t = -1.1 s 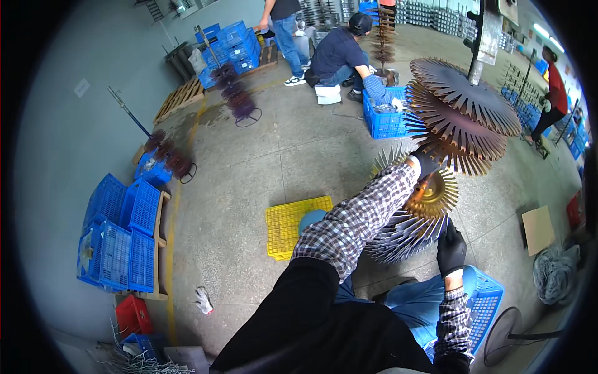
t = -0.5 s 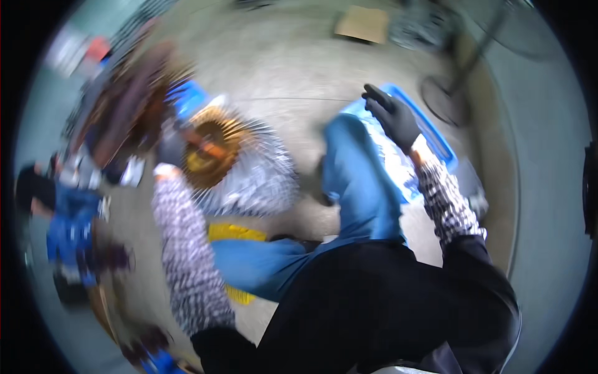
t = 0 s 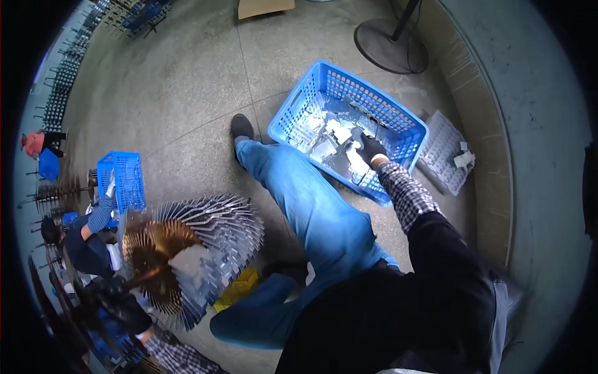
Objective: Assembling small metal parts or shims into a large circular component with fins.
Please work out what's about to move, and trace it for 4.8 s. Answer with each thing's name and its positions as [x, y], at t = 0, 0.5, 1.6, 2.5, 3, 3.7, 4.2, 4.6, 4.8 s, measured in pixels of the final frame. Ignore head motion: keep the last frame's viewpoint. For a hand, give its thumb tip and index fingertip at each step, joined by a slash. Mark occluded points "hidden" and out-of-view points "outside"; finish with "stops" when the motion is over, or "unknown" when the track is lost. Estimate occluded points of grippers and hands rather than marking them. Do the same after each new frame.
flat silver metal plates: hidden [329, 110] [263, 211] [229, 292] [262, 305] [212, 250] [198, 233] [196, 236] [196, 238]
stack of notched gray metal plates: [190, 266] [190, 266] [195, 268] [250, 283] [253, 310] [235, 310] [194, 304] [198, 297] [200, 288]
left hand: [103, 292]/[111, 290] [115, 274]/[122, 261] [204, 311]/[193, 290] [254, 298]/[249, 289] [251, 321]/[260, 309] [227, 319]/[224, 301] [182, 311]/[179, 297] [184, 302]/[182, 297] [183, 292]/[181, 292]
right hand: [359, 147]/[361, 132] [342, 114]/[343, 102] [278, 217]/[278, 215] [244, 305]/[219, 280] [259, 292]/[240, 283] [220, 254]/[221, 248] [206, 238]/[206, 230] [207, 242]/[196, 232] [206, 244]/[192, 235]

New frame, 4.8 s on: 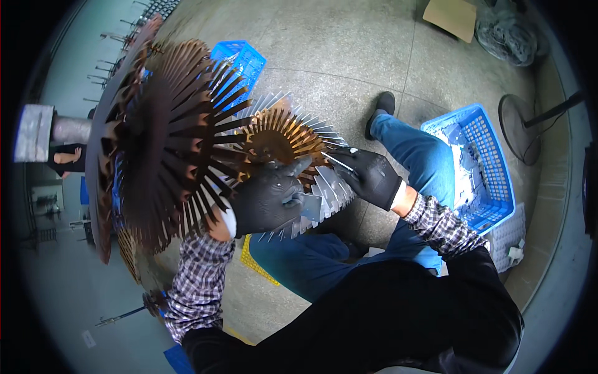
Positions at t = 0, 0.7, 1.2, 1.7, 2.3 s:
stack of notched gray metal plates: [308, 207] [323, 202] [330, 198] [323, 193] [300, 171]
left hand: [296, 200]/[293, 198] [309, 199]/[305, 183] [316, 200]/[308, 186] [308, 191]/[303, 188] [292, 177]/[297, 172]

